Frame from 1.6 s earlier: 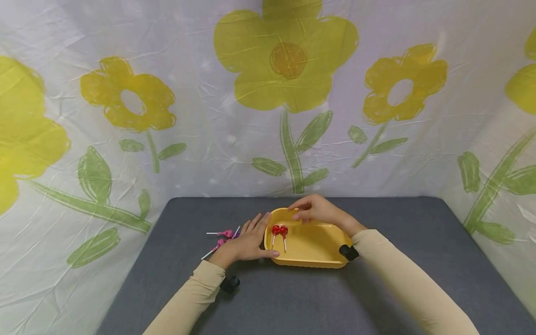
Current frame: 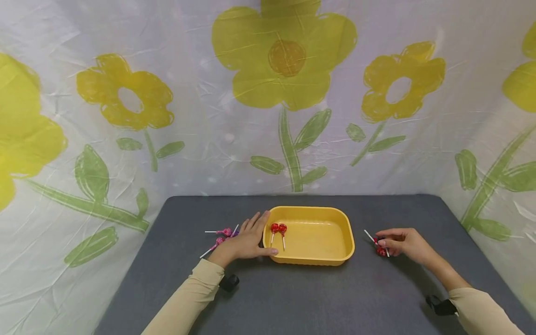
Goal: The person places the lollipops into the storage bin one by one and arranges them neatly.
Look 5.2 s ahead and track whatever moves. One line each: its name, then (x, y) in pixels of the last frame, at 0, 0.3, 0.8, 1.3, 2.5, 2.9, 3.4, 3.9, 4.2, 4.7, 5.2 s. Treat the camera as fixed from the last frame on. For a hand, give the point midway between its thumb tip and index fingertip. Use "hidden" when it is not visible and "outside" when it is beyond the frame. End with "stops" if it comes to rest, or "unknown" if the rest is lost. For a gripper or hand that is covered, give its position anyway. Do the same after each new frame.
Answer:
red lollipop with white stick: (376, 245) (379, 243) (377, 243) (372, 246) (369, 253) (372, 250) (372, 237) (365, 228) (359, 224) (342, 219) (327, 215)
right hand: (373, 237) (375, 241) (374, 248) (372, 248) (370, 250) (373, 247) (373, 233) (365, 222) (358, 217) (340, 213) (323, 206)

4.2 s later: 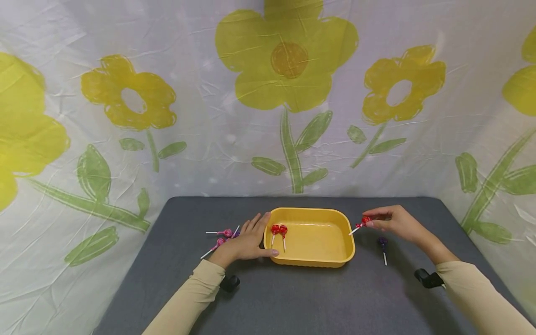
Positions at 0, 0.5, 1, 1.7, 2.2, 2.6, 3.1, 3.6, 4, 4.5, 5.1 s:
red lollipop with white stick: (360, 225) (343, 220) (328, 217) (313, 215) (304, 219) (299, 222) (296, 224) (292, 228) (292, 230) (292, 234) (292, 235)
right hand: (359, 219) (341, 214) (324, 208) (307, 206) (299, 210) (294, 213) (291, 215) (287, 221) (286, 223) stops

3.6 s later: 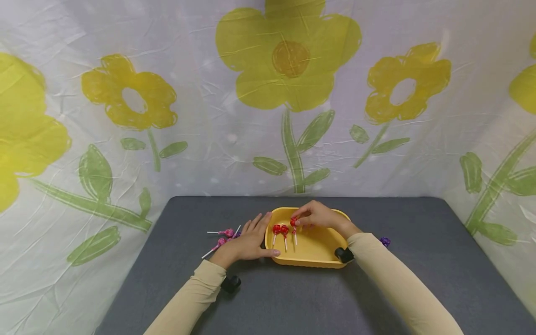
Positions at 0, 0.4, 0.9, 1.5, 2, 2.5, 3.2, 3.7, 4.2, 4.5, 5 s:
right hand: (288, 221) (288, 224) (288, 226) (288, 227) (287, 228) (287, 229) (287, 229) (286, 229) (287, 227) (289, 224) (298, 214)

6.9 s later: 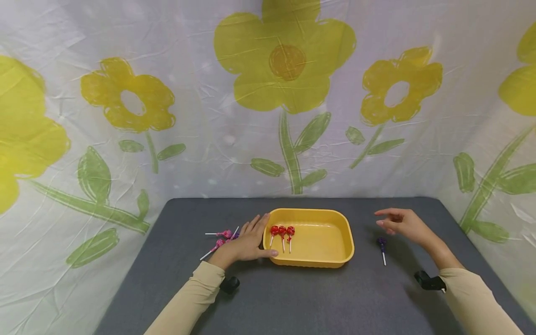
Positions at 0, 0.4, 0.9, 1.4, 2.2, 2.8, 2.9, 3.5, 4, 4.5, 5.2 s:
purple lollipop with white stick: (383, 248) (383, 248) (383, 248) (383, 248) (382, 247) (382, 248) (381, 247) (380, 244) (375, 234) (361, 220) (339, 213)
right hand: (371, 218) (376, 223) (378, 230) (378, 234) (375, 237) (376, 239) (375, 239) (375, 235) (371, 225) (355, 211) (332, 205)

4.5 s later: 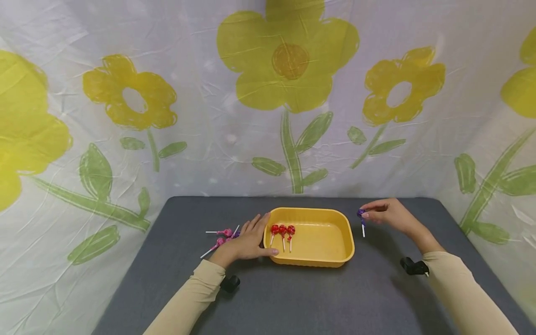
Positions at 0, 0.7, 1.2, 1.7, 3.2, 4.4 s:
purple lollipop with white stick: (362, 220) (340, 213) (326, 210) (314, 209) (305, 226) (301, 235)
right hand: (356, 211) (333, 205) (319, 202) (309, 201) (299, 219) (295, 228)

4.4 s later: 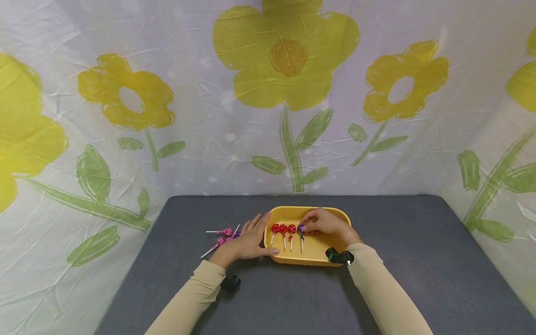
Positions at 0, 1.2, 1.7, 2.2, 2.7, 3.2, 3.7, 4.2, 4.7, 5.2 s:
right hand: (296, 227) (295, 228) (297, 225) (307, 214) (329, 220) (341, 231) stops

